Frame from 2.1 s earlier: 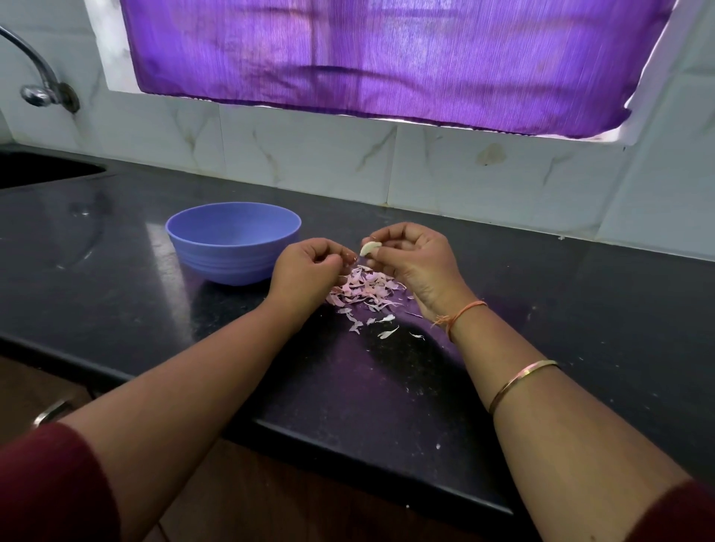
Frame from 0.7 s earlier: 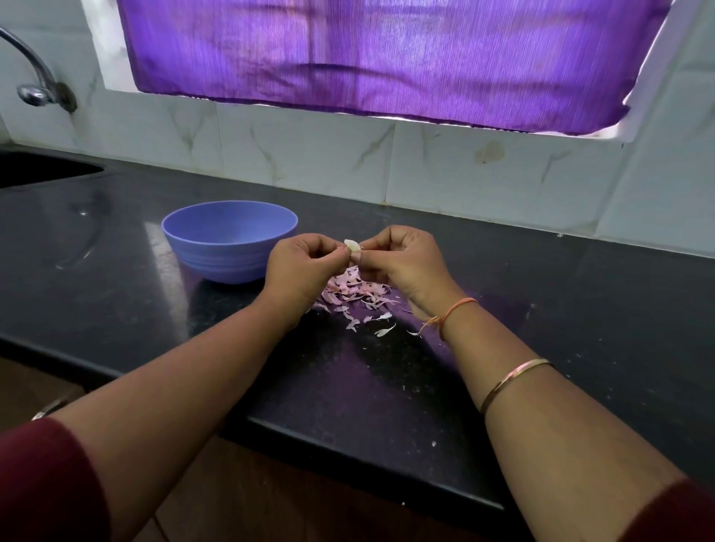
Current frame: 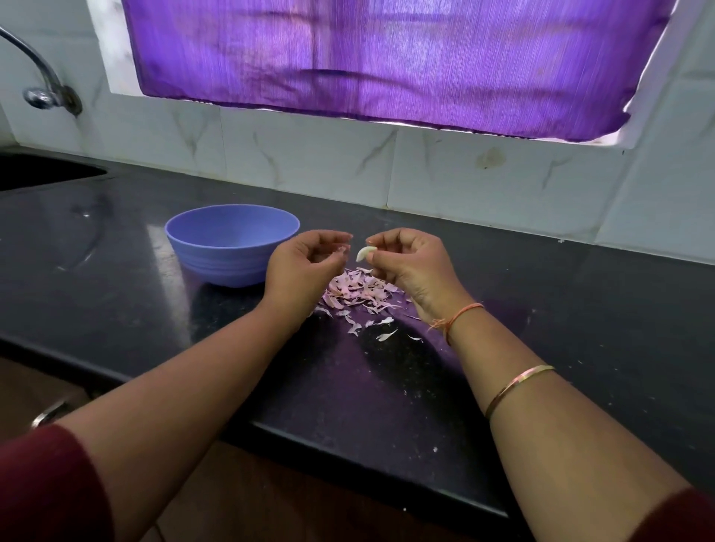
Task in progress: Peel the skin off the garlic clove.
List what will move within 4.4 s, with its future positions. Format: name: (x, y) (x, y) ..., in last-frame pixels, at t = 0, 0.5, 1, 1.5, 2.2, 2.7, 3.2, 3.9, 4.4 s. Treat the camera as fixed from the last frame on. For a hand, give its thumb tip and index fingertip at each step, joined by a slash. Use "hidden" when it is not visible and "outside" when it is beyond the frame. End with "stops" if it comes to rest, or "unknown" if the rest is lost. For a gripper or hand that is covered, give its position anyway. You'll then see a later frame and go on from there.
left hand: (344, 252)/(348, 241) (353, 251)/(358, 249) (355, 253)/(357, 255) (353, 255)/(358, 259) (349, 249)/(353, 252) (360, 252)/(359, 247) (351, 247)/(361, 245) (353, 251)/(357, 244) (353, 252)/(357, 250)
right hand: (363, 259)/(366, 248) (359, 260)/(361, 247) (359, 263)/(359, 251) (355, 266)/(357, 249) (366, 258)/(366, 232) (360, 256)/(361, 238) (366, 247)/(370, 244) (358, 257)/(359, 246) (355, 260)/(358, 251)

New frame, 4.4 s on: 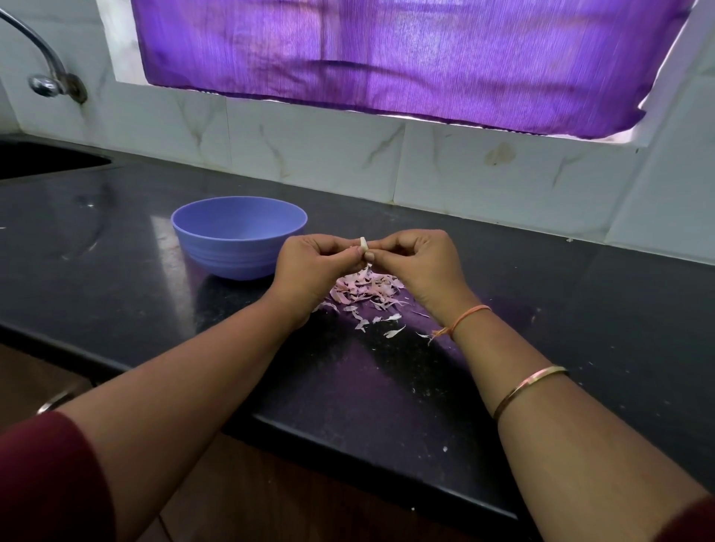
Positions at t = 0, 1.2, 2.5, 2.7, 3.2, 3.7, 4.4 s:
pale garlic clove: (364, 246) (378, 241) (373, 254) stops
left hand: (362, 247)/(366, 245) (353, 242)/(360, 243) (367, 252)/(365, 256) stops
right hand: (364, 255)/(367, 246) (380, 247)/(372, 243) stops

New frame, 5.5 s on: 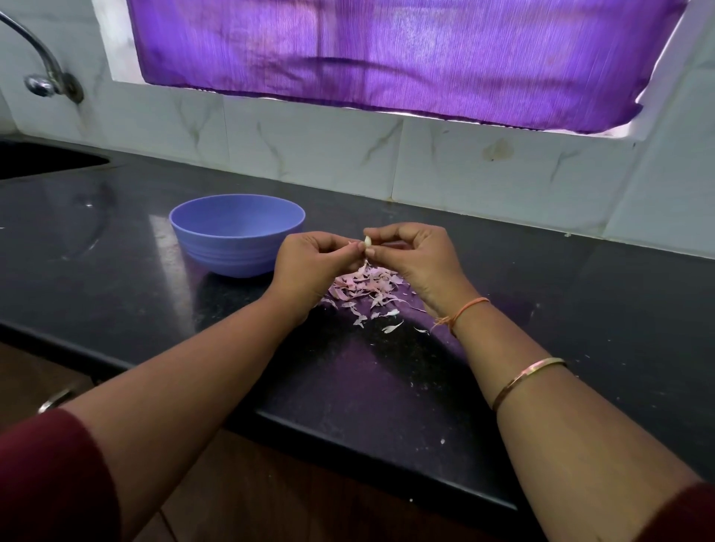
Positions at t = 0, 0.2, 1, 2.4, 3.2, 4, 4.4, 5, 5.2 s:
pale garlic clove: (368, 244) (366, 246) (373, 247) (373, 251) (364, 249) (375, 248) (370, 227) (272, 213) hidden
left hand: (361, 245)/(365, 246) (360, 247)/(363, 251) (352, 242)/(358, 247) (365, 250)/(367, 255) (353, 248)/(360, 251) (353, 240)/(360, 250) (350, 254)/(351, 245) (341, 256)/(345, 259) (347, 249)/(353, 245)
right hand: (366, 256)/(365, 234) (366, 258)/(367, 237) (374, 252)/(367, 233) (373, 253)/(370, 240) (368, 253)/(367, 243) (376, 254)/(385, 229) (375, 234)/(376, 225) (282, 197)/(277, 201) (304, 185)/(295, 189)

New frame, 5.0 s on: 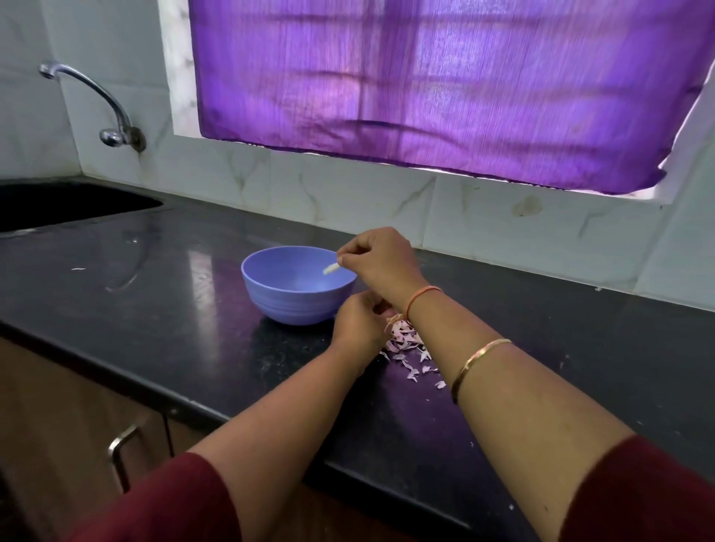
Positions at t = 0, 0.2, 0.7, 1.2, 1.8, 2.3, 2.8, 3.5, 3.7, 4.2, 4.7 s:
small garlic clove: hidden hidden hidden hidden hidden (395, 321) (410, 304) (438, 301) (436, 301) (442, 302) (465, 270)
left hand: (390, 308)/(396, 312) (397, 303)/(401, 298) (378, 301)/(398, 294) (371, 309)/(397, 295) (375, 302)/(393, 290) (390, 301)/(395, 293) (406, 306)/(407, 293) (393, 307)/(409, 303) (389, 307)/(408, 304) (394, 303)/(411, 303) (409, 296)/(409, 305)
right hand: (342, 255)/(336, 257) (362, 245)/(352, 247) (423, 312)/(426, 317) (434, 305)/(422, 298) (405, 308)/(398, 308) (396, 320)/(399, 321) (406, 306)/(409, 300) (435, 300)/(429, 295) (432, 302)/(436, 294) (446, 290)/(441, 296) (476, 259)/(472, 261)

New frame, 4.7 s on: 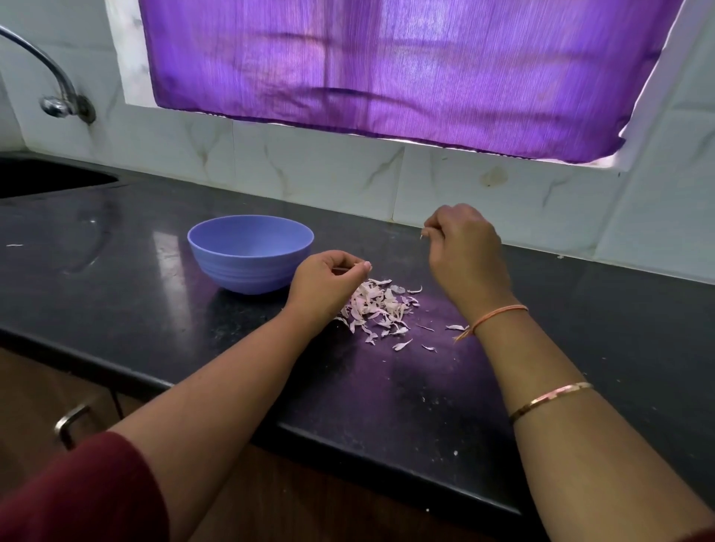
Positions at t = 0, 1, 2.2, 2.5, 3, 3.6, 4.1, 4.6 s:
small garlic clove: (423, 234) (382, 272) (383, 266) (378, 266) (380, 270) (382, 269) (390, 254) (380, 264)
right hand: (434, 221)/(431, 225) (388, 269)/(380, 276) (388, 263)/(383, 263) (379, 271)/(378, 266) (382, 273)/(381, 269) (381, 268)/(380, 261) (389, 254)/(384, 252) (377, 264)/(379, 264)

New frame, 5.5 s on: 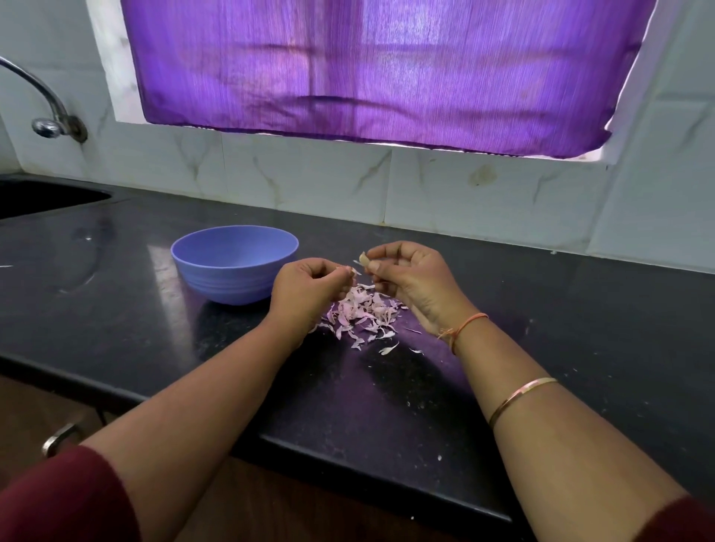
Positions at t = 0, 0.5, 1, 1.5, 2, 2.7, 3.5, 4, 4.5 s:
small garlic clove: (364, 260) (368, 272) (368, 277) (364, 278) (369, 262) (363, 266) (361, 276) (357, 261) (363, 261)
left hand: (346, 268)/(351, 277) (355, 273)/(361, 274) (359, 276)/(362, 280) (357, 275)/(359, 282) (353, 268)/(353, 271) (354, 268)/(361, 266) (351, 270)/(356, 275) (348, 267)/(353, 276) (348, 264)/(336, 270)
right hand: (367, 267)/(366, 259) (373, 272)/(366, 266) (371, 276)/(368, 272) (369, 281)/(364, 277) (374, 264)/(373, 260) (365, 270)/(370, 270) (364, 277)/(365, 277) (359, 270)/(362, 259) (361, 265)/(358, 263)

